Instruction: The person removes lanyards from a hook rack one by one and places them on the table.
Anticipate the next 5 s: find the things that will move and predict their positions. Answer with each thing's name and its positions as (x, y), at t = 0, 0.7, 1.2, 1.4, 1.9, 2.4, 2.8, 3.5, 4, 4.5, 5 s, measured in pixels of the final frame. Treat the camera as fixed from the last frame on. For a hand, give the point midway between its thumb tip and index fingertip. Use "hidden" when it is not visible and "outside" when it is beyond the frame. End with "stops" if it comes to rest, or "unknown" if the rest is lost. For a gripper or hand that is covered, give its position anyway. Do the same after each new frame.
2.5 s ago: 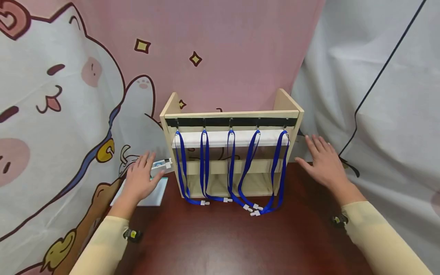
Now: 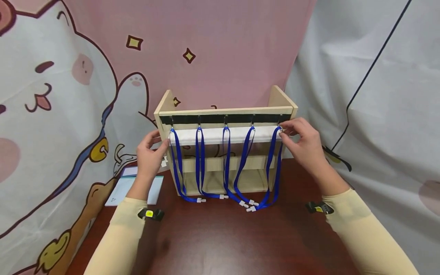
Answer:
blue lanyard: (274, 171) (277, 169) (280, 164) (283, 161) (310, 148) (317, 134) (317, 130) (316, 133) (310, 140) (307, 149) (305, 157)
right hand: (286, 129) (289, 126) (300, 116) (308, 111) (332, 95) (344, 84) (342, 80) (338, 86) (330, 103) (325, 118) (322, 132)

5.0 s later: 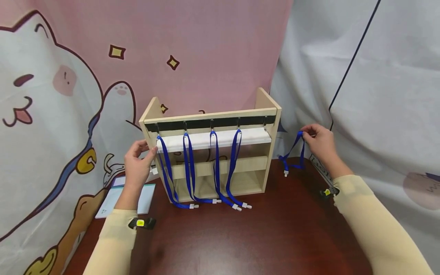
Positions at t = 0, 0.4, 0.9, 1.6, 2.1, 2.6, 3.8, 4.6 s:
blue lanyard: (294, 157) (295, 162) (295, 165) (295, 168) (293, 169) stops
right hand: (309, 132) (309, 139) (314, 144) (314, 152) (313, 157) (312, 160) (303, 147) (256, 141)

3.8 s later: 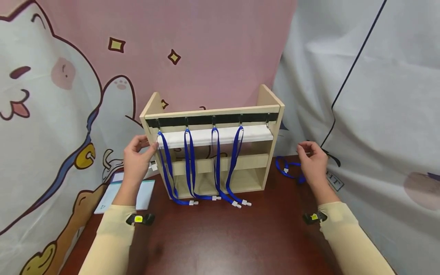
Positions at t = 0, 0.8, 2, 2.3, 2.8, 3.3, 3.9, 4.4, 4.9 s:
blue lanyard: (232, 166) (232, 166) (239, 167) (243, 167) (253, 163) (270, 158) (297, 153) (317, 146) (337, 145)
right hand: (305, 146) (259, 139) (250, 129) (253, 126) (265, 119) (290, 107) (325, 95) (350, 91) (375, 87)

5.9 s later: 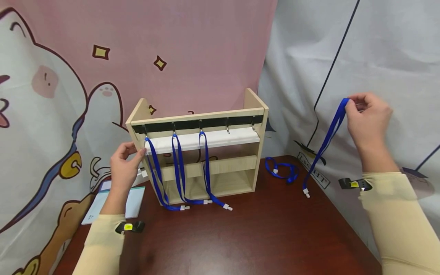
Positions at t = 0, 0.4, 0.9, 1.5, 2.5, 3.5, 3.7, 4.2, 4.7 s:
blue lanyard: (324, 147) (325, 152) (321, 158) (315, 167) (307, 185) (306, 189) stops
right hand: (357, 98) (355, 108) (344, 126) (336, 143) (327, 168) (316, 178) (314, 179) (313, 179) (304, 164)

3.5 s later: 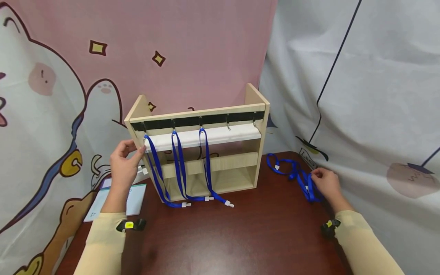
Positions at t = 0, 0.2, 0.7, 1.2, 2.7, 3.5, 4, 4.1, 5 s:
blue lanyard: (207, 169) (207, 169) (207, 169) (207, 169) (207, 169) (209, 170) (211, 169) (213, 168) (238, 156)
right hand: (318, 175) (316, 176) (315, 176) (306, 161) (208, 133) (210, 129) (211, 128) (213, 127) (246, 110)

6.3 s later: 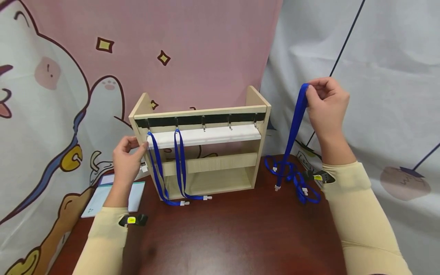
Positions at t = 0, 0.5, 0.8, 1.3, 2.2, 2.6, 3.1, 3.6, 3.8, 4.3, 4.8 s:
blue lanyard: (291, 137) (294, 137) (288, 143) (281, 153) (274, 174) (270, 182) (268, 187) (265, 192) (264, 192) (262, 192) (261, 193)
right hand: (314, 84) (313, 90) (307, 97) (300, 109) (291, 137) (286, 148) (281, 162) (278, 171) (278, 173) (276, 181) (272, 184)

